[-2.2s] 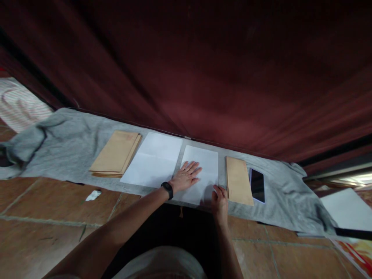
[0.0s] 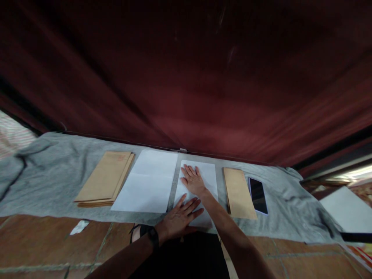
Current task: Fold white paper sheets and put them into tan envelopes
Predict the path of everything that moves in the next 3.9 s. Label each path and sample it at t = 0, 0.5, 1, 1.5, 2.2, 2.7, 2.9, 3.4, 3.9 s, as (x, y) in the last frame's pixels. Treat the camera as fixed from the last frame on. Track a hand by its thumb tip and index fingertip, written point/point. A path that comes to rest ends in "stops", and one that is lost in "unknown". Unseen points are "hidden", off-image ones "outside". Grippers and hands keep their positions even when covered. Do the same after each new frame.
white paper sheet: (196, 190) (196, 189) (197, 189) (195, 193) (196, 198) (196, 202) stops
left hand: (196, 230)/(204, 211) (195, 229)/(203, 211) (191, 225)/(199, 213) (181, 222)/(185, 220) (166, 219)/(183, 214) (171, 220)/(184, 215) (170, 220)/(184, 215) (169, 223)/(183, 217) (165, 219)/(180, 217)
right hand: (182, 179)/(181, 169) (195, 173)/(194, 165) (208, 191)/(206, 181) (223, 227)/(212, 217) (221, 233)/(211, 221) (224, 230)/(212, 220) stops

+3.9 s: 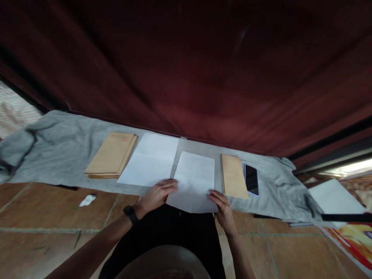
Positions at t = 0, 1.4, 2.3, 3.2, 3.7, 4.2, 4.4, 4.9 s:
white paper sheet: (194, 181) (197, 166) (196, 175) stops
left hand: (166, 193)/(179, 192) (181, 162)/(178, 168) (178, 178)/(177, 182) (179, 171)/(176, 174) (179, 172)/(176, 173) (180, 171)/(179, 168) (196, 176)/(197, 169) (194, 174)/(192, 163)
right hand: (215, 203)/(209, 197) (214, 175)/(212, 178) (214, 186)/(212, 189) (214, 186)/(213, 186) (212, 184)/(215, 174) (194, 181)/(198, 171) (197, 183)/(198, 172) (200, 182)/(205, 173)

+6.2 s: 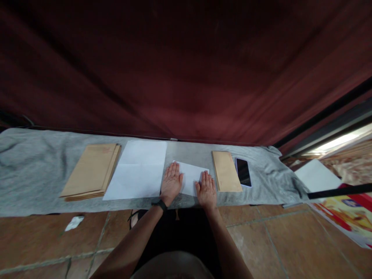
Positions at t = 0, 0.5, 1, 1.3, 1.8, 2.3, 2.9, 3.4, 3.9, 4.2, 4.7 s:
white paper sheet: (188, 179) (187, 178) (187, 178) (188, 178) (187, 178) (187, 179) (188, 181) (190, 179) (186, 170) (188, 176) (189, 177)
left hand: (181, 175)/(178, 165) (194, 181)/(191, 170) (180, 177)/(175, 166) (187, 182)/(185, 170) (183, 189)/(182, 177) (182, 196)/(184, 184) (177, 193)/(178, 182) (180, 196)/(188, 180) (181, 179)/(182, 179) (189, 192)/(190, 195) (191, 182)/(193, 170)
right hand: (197, 184)/(203, 173) (197, 184)/(203, 173) (197, 184)/(203, 173) (197, 184)/(204, 173) (197, 183)/(203, 173) (199, 171)/(200, 167) (204, 173)/(202, 175) (205, 169)/(205, 170) (207, 176)/(209, 171) (207, 181)/(209, 174) (192, 176)/(191, 168)

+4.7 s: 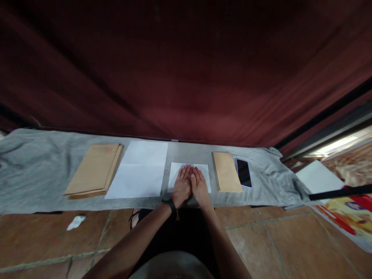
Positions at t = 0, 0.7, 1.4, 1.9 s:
left hand: (192, 182)/(194, 170) (185, 176)/(185, 165) (179, 178)/(179, 166) (181, 177)/(179, 166)
right hand: (193, 176)/(192, 169) (192, 176)/(195, 167) (181, 177)/(183, 167) (195, 176)/(200, 166)

